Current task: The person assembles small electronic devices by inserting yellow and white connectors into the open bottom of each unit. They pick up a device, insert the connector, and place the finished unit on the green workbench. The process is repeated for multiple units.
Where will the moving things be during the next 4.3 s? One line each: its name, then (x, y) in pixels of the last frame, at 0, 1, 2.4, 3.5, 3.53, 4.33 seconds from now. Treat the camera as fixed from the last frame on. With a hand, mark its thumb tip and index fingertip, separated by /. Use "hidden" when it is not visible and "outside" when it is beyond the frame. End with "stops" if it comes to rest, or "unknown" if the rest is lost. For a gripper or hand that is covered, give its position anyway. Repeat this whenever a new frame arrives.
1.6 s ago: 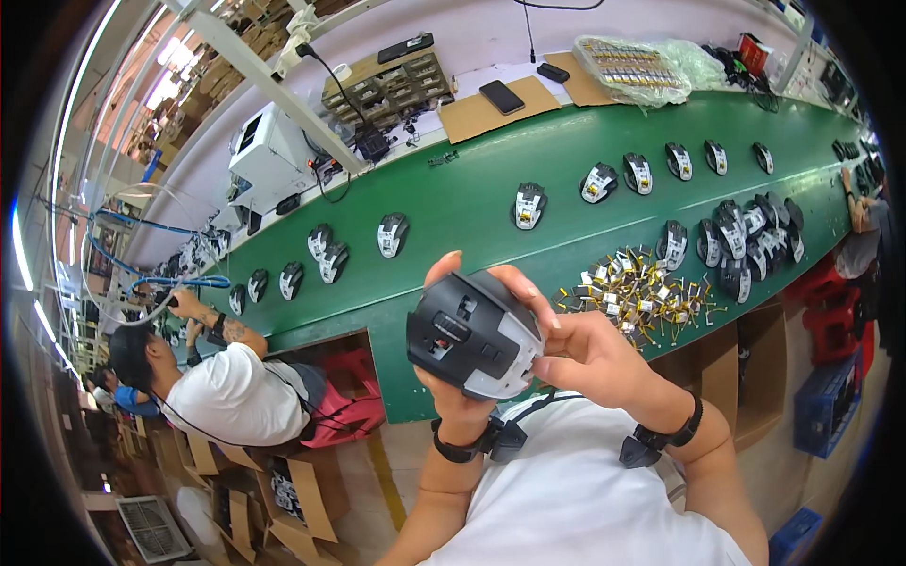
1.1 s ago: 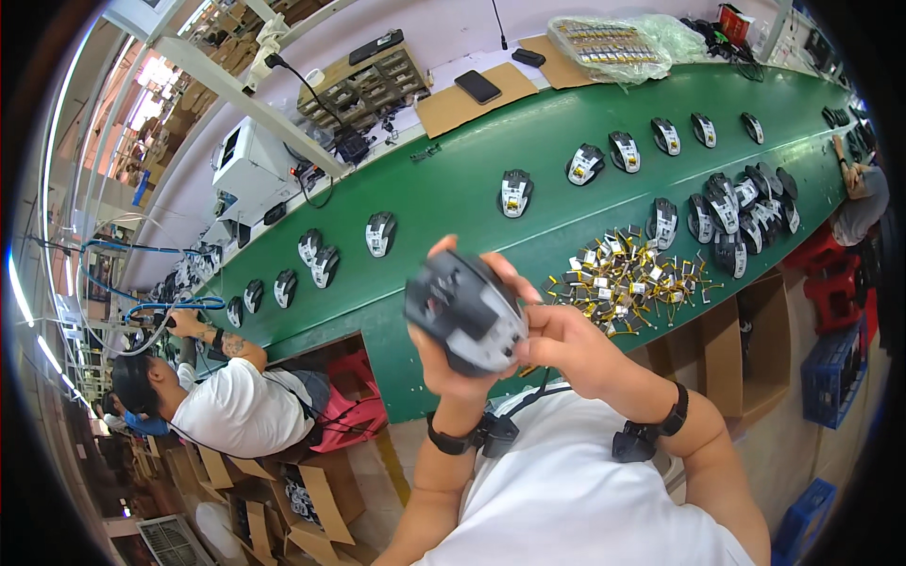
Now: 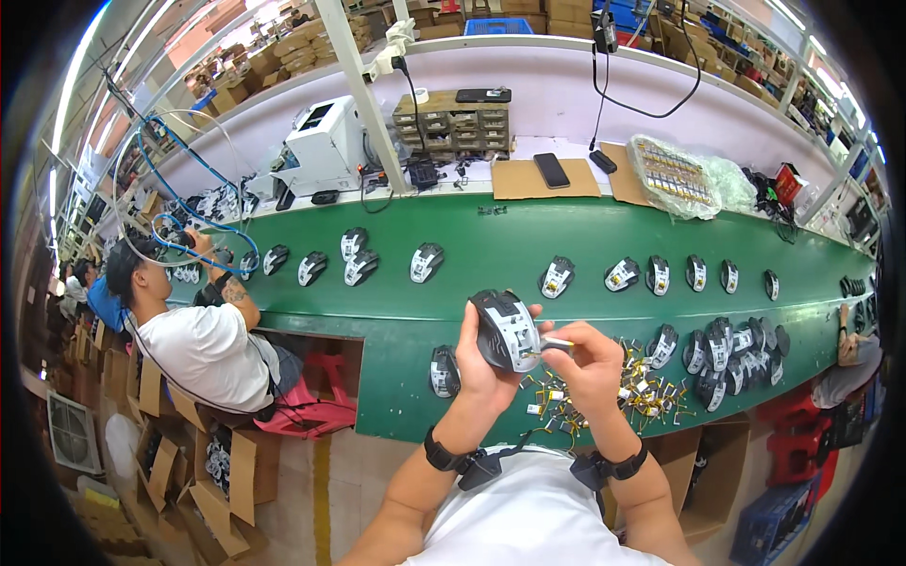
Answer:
black and grey computer mouse: (505, 330) (520, 338) (478, 329) (523, 281) stops
black and grey computer mouse: (426, 262) (426, 262) (426, 262) (426, 262) (426, 262) (462, 270)
yellow and white wired connector: (556, 344) (553, 381) (486, 336) (517, 291) stops
left hand: (467, 306)/(515, 294) (471, 299)/(523, 286) (453, 304)/(494, 311) (450, 277)/(448, 271) (447, 280)/(445, 274) (472, 244)/(457, 239)
right hand: (541, 357)/(549, 333) (535, 379)/(548, 370) (500, 378)/(500, 346) (482, 232)/(488, 223) (479, 234)/(484, 228) (577, 356)/(574, 354)

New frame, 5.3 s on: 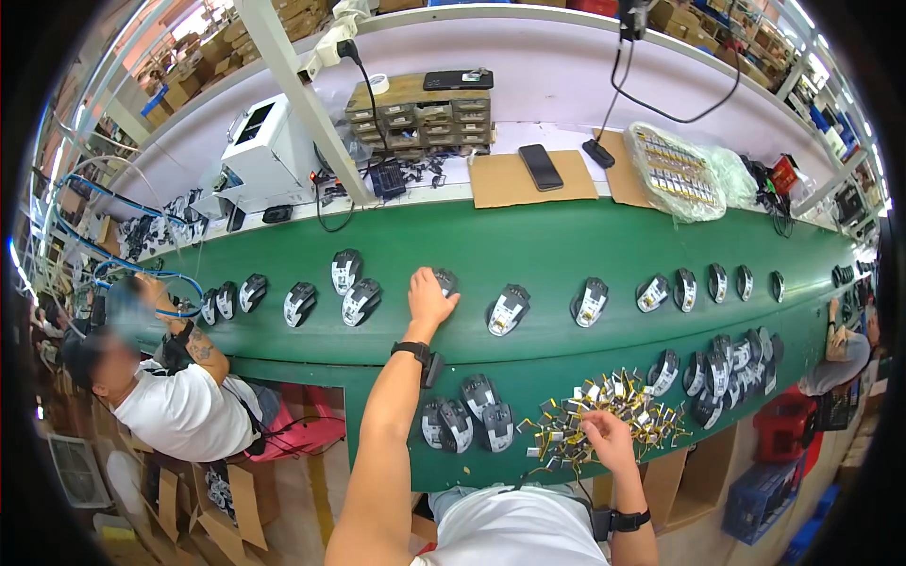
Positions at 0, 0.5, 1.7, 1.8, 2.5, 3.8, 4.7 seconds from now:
black and grey computer mouse: (443, 284) (448, 434) (523, 447) (523, 449) (533, 529) (538, 533) (523, 467)
yellow and white wired connector: hidden (554, 410) (578, 471) (577, 473) (576, 500) hidden (568, 495)
left hand: (462, 297)/(429, 270) (421, 409)/(460, 398) (470, 444)/(524, 388) (468, 450)/(524, 389) (472, 565)/(528, 454) outside/(535, 459) (467, 447)/(540, 415)
right hand: (588, 425)/(587, 420) (560, 411)/(559, 405) (582, 467)/(580, 463) (579, 469)/(577, 466) (548, 505)/(560, 499) (546, 505)/(543, 500) (575, 495)/(577, 470)

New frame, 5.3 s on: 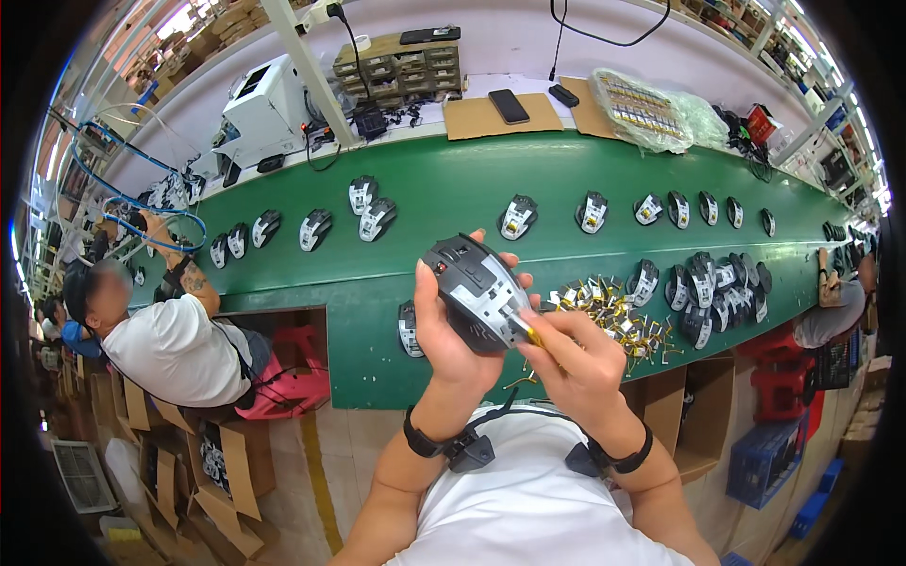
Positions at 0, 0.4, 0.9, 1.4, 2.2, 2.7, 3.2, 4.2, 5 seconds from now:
black and grey computer mouse: (477, 293) (482, 294) (486, 297) (490, 286) (464, 269) (475, 263) (476, 234) (497, 221) (497, 221)
black and grey computer mouse: (377, 219) (377, 219) (377, 219) (377, 219) (377, 219) (377, 219) (377, 219) (404, 262) (442, 335)
yellow and white wired connector: (527, 331) (513, 335) (514, 338) (520, 312) (496, 287) (499, 281) (478, 249) (500, 231) (500, 231)
left hand: (413, 266)/(482, 237) (425, 256)/(498, 243) (430, 253)/(506, 244) (430, 247)/(503, 236) (396, 242)/(464, 217) (430, 220)/(483, 219) (472, 216)/(458, 207) (416, 235)/(440, 249) (467, 264)/(488, 280)
right hand: (525, 345)/(529, 317) (545, 350)/(526, 330) (529, 350)/(524, 334) (542, 334)/(543, 318) (525, 323)/(503, 296) (522, 296)/(508, 272) (549, 329)/(547, 323) (517, 334)/(521, 326) (538, 311)/(536, 298)

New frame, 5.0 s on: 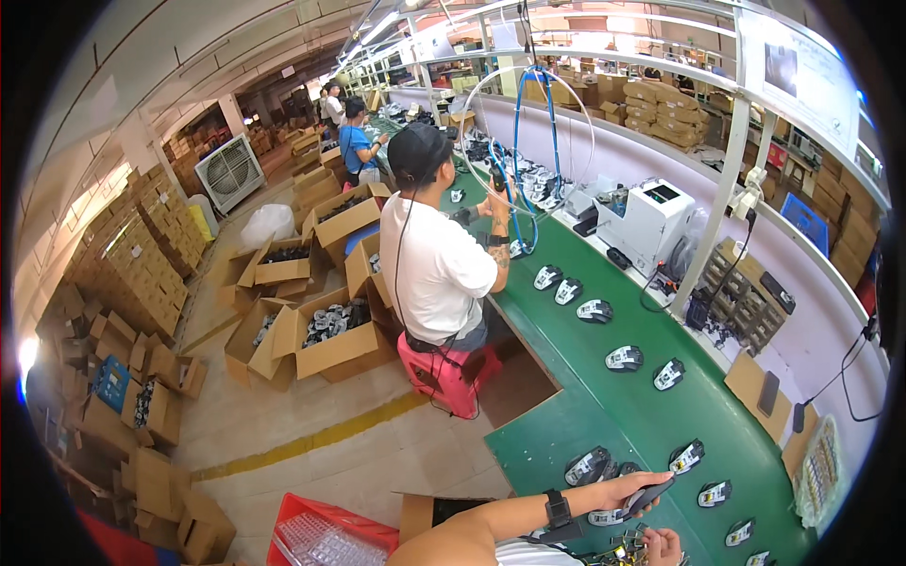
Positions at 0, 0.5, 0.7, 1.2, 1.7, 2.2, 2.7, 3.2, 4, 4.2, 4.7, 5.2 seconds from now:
black and grey computer mouse: (646, 497) (669, 494) (666, 490) (666, 488) (663, 521) (680, 489) (684, 503) (681, 503) (680, 503) (680, 502) (671, 501) (669, 489)
yellow and white wired connector: hidden (692, 521) (679, 548) (694, 518) (692, 529) (689, 539) hidden hidden hidden hidden hidden hidden
left hand: (668, 471)/(662, 491) (683, 464)/(689, 479) (677, 463)/(682, 481) (651, 479)/(678, 473) (649, 523)/(674, 505) (679, 466)/(706, 467) (690, 463)/(719, 466) (688, 464)/(712, 473) (688, 467)/(705, 473) (687, 465)/(704, 473) (676, 469)/(688, 474) (672, 459)/(687, 458)
right hand: (653, 536)/(660, 528) (690, 537)/(689, 531) (687, 535)/(692, 523) (698, 522)/(688, 523) (672, 532)/(670, 530) (690, 538)/(691, 535) (669, 552)/(678, 549) (665, 553)/(679, 541) (668, 554)/(674, 549) (669, 546)/(675, 542) (656, 545)/(661, 543) (668, 526)/(669, 527)

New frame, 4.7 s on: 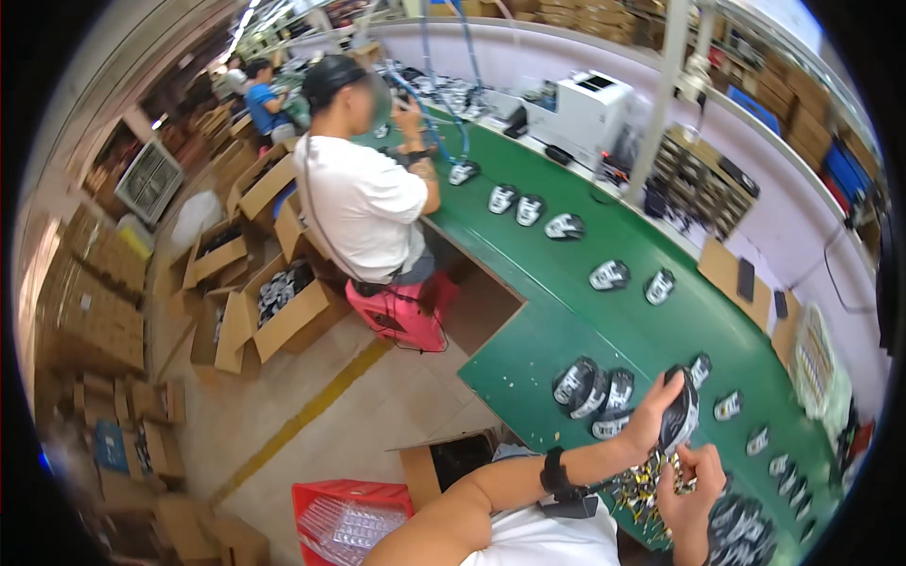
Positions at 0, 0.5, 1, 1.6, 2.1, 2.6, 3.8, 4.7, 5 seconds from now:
black and grey computer mouse: (678, 410) (673, 397) (670, 402) (664, 402) (651, 393) (673, 403) (681, 430) (668, 409) (677, 410)
yellow and white wired connector: hidden hidden hidden hidden hidden hidden hidden (630, 470) (689, 438)
left hand: (675, 374)/(688, 376) (668, 364)/(684, 359) (657, 354)/(688, 357) (655, 356)/(689, 357) (640, 351)/(671, 349) (686, 382)/(693, 357) (690, 424)/(709, 380) (666, 390)/(685, 369) (675, 375)/(694, 368)
right hand: (675, 463)/(680, 461) (682, 439)/(683, 440) (674, 441)/(682, 437) (670, 463)/(677, 447) (651, 459)/(662, 442) (648, 475)/(662, 449) (676, 447)/(659, 438) (660, 477)/(647, 463) (707, 440)/(712, 423)

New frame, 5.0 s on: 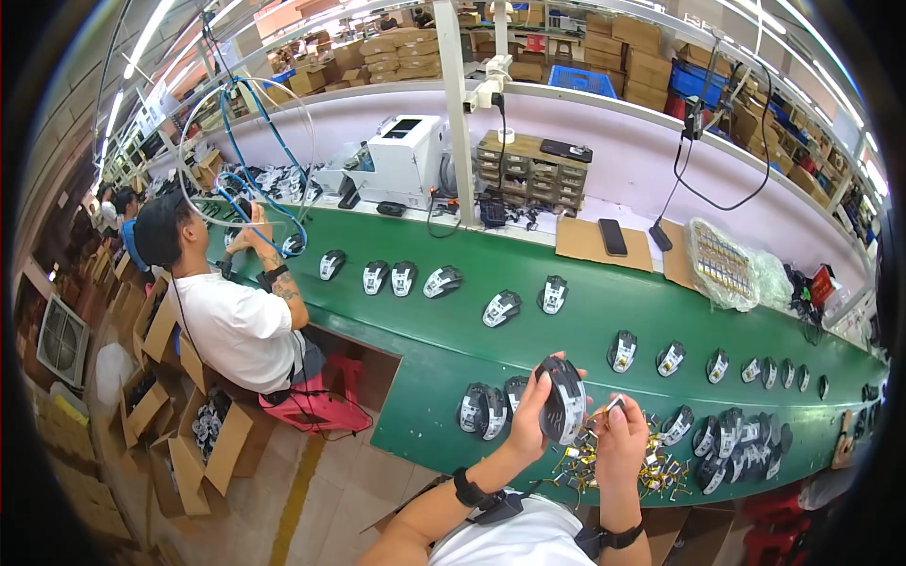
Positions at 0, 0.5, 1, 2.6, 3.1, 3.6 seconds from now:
black and grey computer mouse: (561, 400) (552, 371) (563, 376) (582, 366) (605, 383) (612, 341)
yellow and white wired connector: (614, 406) (580, 393) (552, 411) hidden hidden (608, 349)
left hand: (539, 374)/(562, 356) (524, 340)/(563, 330) (536, 343)/(575, 335) (573, 339)/(598, 356) (600, 358)/(615, 368) (598, 337)/(596, 332)
right hand: (610, 412)/(610, 394) (586, 402)/(598, 381) (582, 425)/(584, 403) (587, 412)/(613, 388) (618, 407)/(629, 390) (643, 446)/(630, 451)

